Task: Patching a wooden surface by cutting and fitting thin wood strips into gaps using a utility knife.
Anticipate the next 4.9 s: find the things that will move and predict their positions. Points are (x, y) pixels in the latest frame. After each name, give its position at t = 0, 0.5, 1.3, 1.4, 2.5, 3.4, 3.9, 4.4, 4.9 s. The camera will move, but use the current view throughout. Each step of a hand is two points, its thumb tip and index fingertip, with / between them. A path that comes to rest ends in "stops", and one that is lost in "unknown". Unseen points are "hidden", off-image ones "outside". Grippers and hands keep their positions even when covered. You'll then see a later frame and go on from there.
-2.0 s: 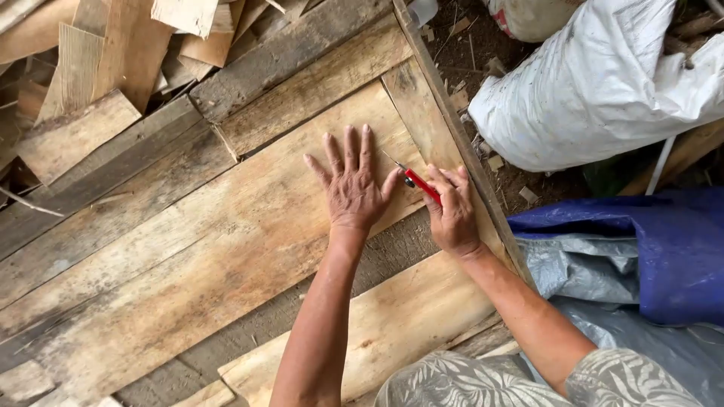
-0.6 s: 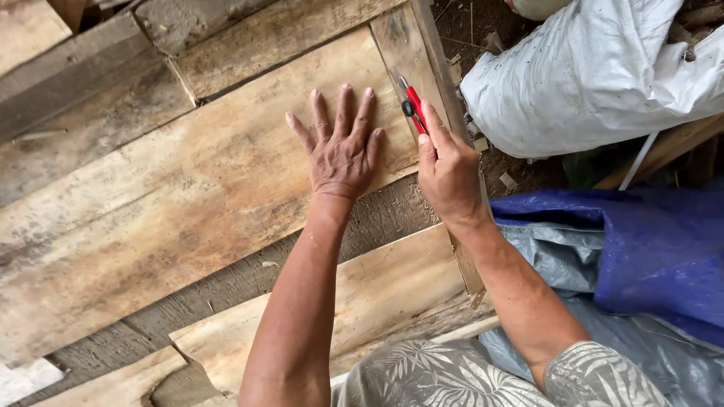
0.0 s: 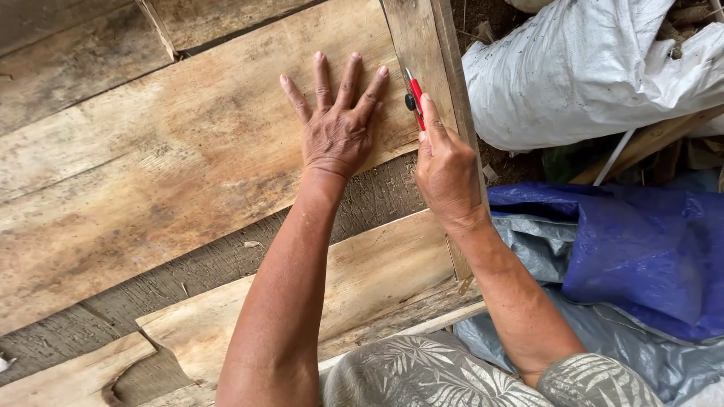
red utility knife: (415, 97) (419, 113) (434, 155) (436, 129) (414, 109) (428, 140) (431, 157) (422, 104) (413, 99)
left hand: (384, 102)/(386, 70) (385, 101)/(387, 68) (401, 119)/(384, 65) (401, 119)/(383, 63) (401, 121)/(384, 67) (405, 120)/(385, 68) (405, 119)/(384, 65) stops
right hand: (426, 134)/(427, 96) (428, 152)/(433, 114) (442, 191)/(448, 160) (442, 166)/(450, 135) (424, 146)/(426, 109) (439, 177)/(439, 144) (441, 193)/(443, 163) (430, 138)/(440, 106) (424, 138)/(425, 99)

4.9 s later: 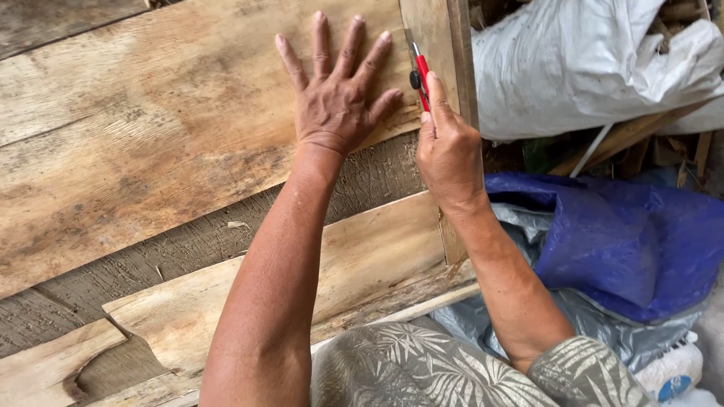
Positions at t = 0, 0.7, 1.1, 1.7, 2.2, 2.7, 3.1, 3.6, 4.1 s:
red utility knife: (421, 74) (438, 97) (438, 99) (419, 76) (410, 94) (374, 99) (333, 82) stops
wide thin wood veneer sheet: (153, 124) (153, 124) (153, 124) (106, 166) (19, 187) (9, 171) (39, 160) stops
left hand: (404, 93)/(389, 35) (405, 95)/(390, 34) (384, 87)/(359, 19) (247, 40)/(206, 8) (94, 19)/(64, 14) (309, 79)/(280, 30) stops
right hand: (429, 116)/(434, 74) (447, 135)/(454, 97) (434, 122)/(439, 115) (418, 103)/(426, 94) (414, 117)/(426, 82) (385, 125)/(385, 80) (350, 111)/(344, 66) (345, 111)/(338, 62) (343, 111)/(338, 63)

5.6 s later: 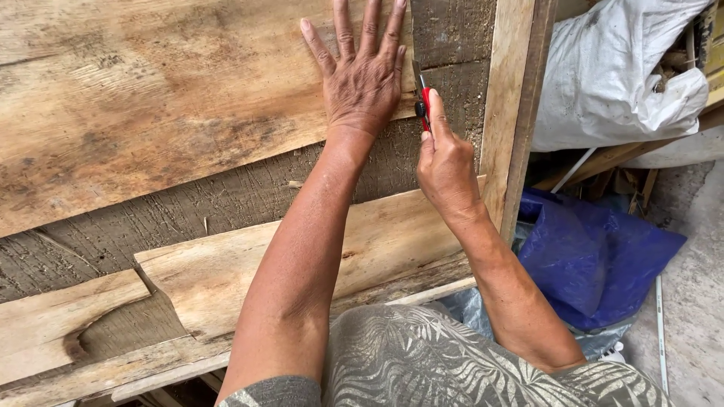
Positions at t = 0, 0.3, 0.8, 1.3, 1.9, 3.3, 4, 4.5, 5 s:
red utility knife: (423, 102) (430, 101) (428, 114) (427, 121) (425, 130) (427, 143) (435, 59) (425, 65) (423, 81)
left hand: (406, 48)/(402, 0) (418, 68)/(409, 11) (417, 79)/(403, 26) (413, 90)/(398, 39) (416, 88)/(401, 43) (420, 105)/(405, 51) (408, 97)/(397, 48) (406, 91)/(402, 46) (405, 92)/(405, 46)
right hand: (429, 137)/(436, 91) (435, 129)/(440, 85) (430, 146)/(440, 105) (432, 153)/(439, 113) (429, 161)/(439, 125) (435, 174)/(440, 140) (442, 93)/(449, 46) (429, 99)/(437, 50) (430, 119)/(435, 70)

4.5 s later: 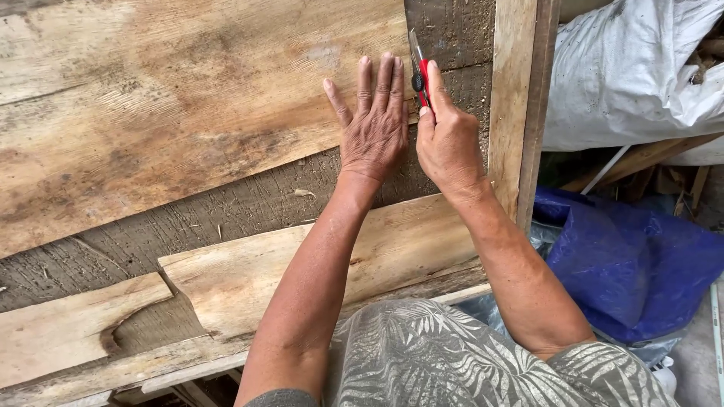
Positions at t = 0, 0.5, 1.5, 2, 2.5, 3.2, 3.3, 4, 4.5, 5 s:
red utility knife: (422, 77) (422, 93) (433, 132) (463, 96) (406, 70) (613, 62) (577, 81) (548, 102) (522, 112) (538, 121)
wide thin wood veneer sheet: (153, 99) (153, 99) (153, 99) (153, 99) (133, 115) (151, 113) (149, 115) (214, 93) (279, 77) (297, 72)
left hand: (406, 102)/(401, 60) (405, 104)/(403, 59) (397, 101)/(403, 57) (384, 101)/(378, 58) (257, 14)/outside outside outside/(115, 0) outside outside outside
right hand: (428, 110)/(433, 62) (431, 129)/(433, 82) (448, 164)/(442, 121) (451, 114)/(459, 107) (404, 76)/(415, 76) (560, 73)/(576, 69) (531, 90)/(544, 85) (510, 110)/(511, 99) (500, 120)/(505, 110) (524, 125)/(528, 117)

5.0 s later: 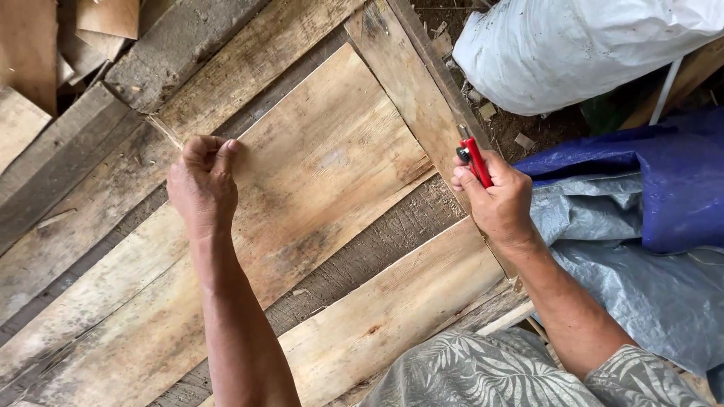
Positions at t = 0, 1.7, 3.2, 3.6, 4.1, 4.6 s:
red utility knife: (473, 158) (361, 138) (384, 112) (375, 120) (361, 128) (386, 136)
wide thin wood veneer sheet: (226, 237) (190, 252) (222, 242) (223, 242) (189, 256) (194, 246)
left hand: (233, 138)/(231, 146) (163, 338)/(137, 396) (203, 340)/(209, 341) (212, 344)/(221, 348) (210, 343)/(215, 349) (205, 347)/(210, 352)
right hand: (461, 167)/(460, 159) (364, 143)/(375, 140) (384, 124)/(393, 117) (376, 131)/(384, 122) (362, 136)/(376, 133) (388, 141)/(392, 132)

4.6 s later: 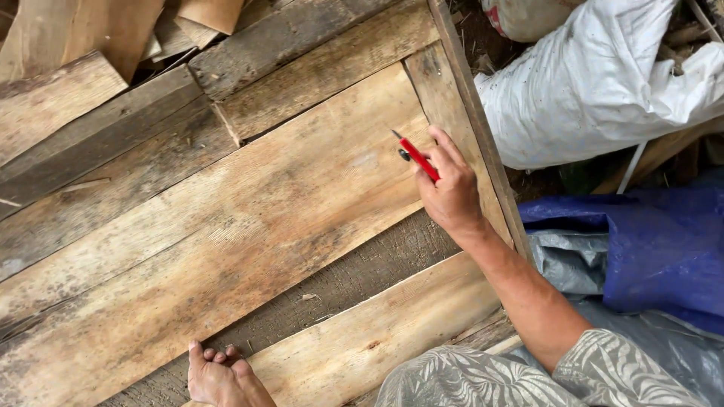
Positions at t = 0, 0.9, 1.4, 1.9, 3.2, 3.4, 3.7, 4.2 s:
red utility knife: (416, 157) (454, 154) (458, 154) (457, 154) (411, 125) (411, 124) (413, 134) (417, 119)
wide thin wood veneer sheet: (215, 232) (232, 231) stops
left hand: (193, 342)/(197, 347) (190, 342)/(196, 351) (197, 317)/(173, 338) (204, 299)/(166, 322) (389, 142)/(366, 109) stops
right hand: (418, 162)/(423, 155) (446, 166)/(458, 160) (447, 169)/(459, 164) (449, 167)/(461, 164) (425, 145)/(420, 108) (423, 147)/(420, 110) (425, 159)/(419, 122) (427, 136)/(420, 100)

